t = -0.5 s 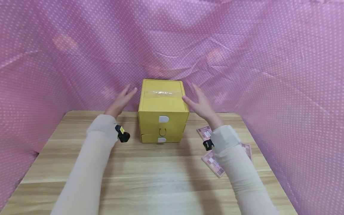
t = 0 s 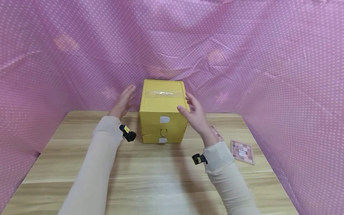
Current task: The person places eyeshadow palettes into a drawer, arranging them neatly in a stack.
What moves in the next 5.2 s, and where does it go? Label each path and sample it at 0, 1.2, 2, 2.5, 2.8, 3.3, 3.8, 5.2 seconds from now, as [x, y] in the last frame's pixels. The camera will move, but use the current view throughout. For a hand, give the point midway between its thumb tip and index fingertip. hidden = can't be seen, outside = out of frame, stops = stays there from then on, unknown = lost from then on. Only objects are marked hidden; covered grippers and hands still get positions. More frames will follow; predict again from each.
yellow plastic drawer with white pull tab: [164, 119] [164, 118] [164, 120] [164, 127] [163, 132] [164, 139] [164, 150] [165, 153]
left hand: [132, 86] [141, 91] stops
right hand: [180, 99] [164, 123] [163, 123] [165, 130] [164, 134] [164, 143] [165, 154] [165, 156]

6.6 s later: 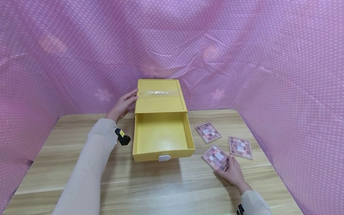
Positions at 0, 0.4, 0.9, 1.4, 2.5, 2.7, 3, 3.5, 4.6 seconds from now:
pink square eyeshadow palette: [216, 159] [216, 159] [216, 159] [221, 146] [195, 120] [187, 121] [175, 125] [158, 130] [152, 138]
right hand: [219, 163] [219, 164] [220, 164] [225, 151] [203, 125] [196, 125] [185, 127] [166, 131] [160, 136]

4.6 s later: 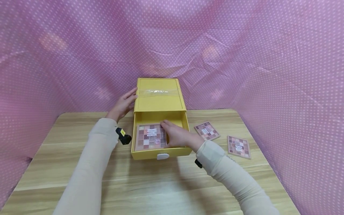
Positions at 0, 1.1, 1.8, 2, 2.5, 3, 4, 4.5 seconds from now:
right hand: [159, 135] [161, 123] [189, 95] [201, 89] [213, 95] [211, 109] [207, 132] [208, 135]

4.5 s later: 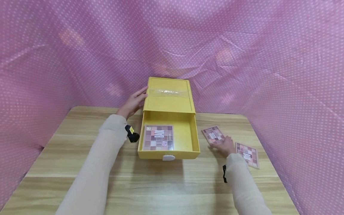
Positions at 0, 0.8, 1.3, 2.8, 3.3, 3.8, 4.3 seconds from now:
pink square eyeshadow palette: [214, 136] [214, 136] [214, 137] [216, 123] [219, 114] [222, 105] [218, 100]
right hand: [216, 140] [215, 143] [215, 144] [217, 131] [220, 120] [224, 112] [223, 105]

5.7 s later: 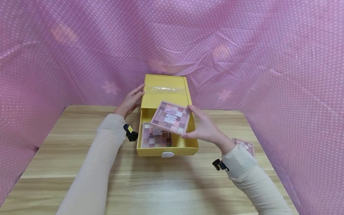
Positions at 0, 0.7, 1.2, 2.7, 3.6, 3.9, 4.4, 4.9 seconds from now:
pink square eyeshadow palette: [171, 118] [161, 129] [159, 131] [156, 135] stops
right hand: [183, 120] [172, 127] [169, 129] [169, 132] [185, 115] [200, 114] [217, 117] [232, 129]

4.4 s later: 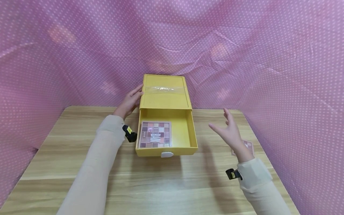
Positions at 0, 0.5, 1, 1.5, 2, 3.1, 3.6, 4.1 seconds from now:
pink square eyeshadow palette: [245, 149] [245, 149] [245, 149] [245, 149] [245, 148] [244, 149] [242, 146] [226, 136]
left hand: [141, 88] [141, 88] [141, 88] [141, 89] [141, 89] [141, 89] [141, 87] [140, 81]
right hand: [215, 116] [230, 128] [235, 139] [238, 146] [241, 150] [240, 156] [239, 152] [229, 144]

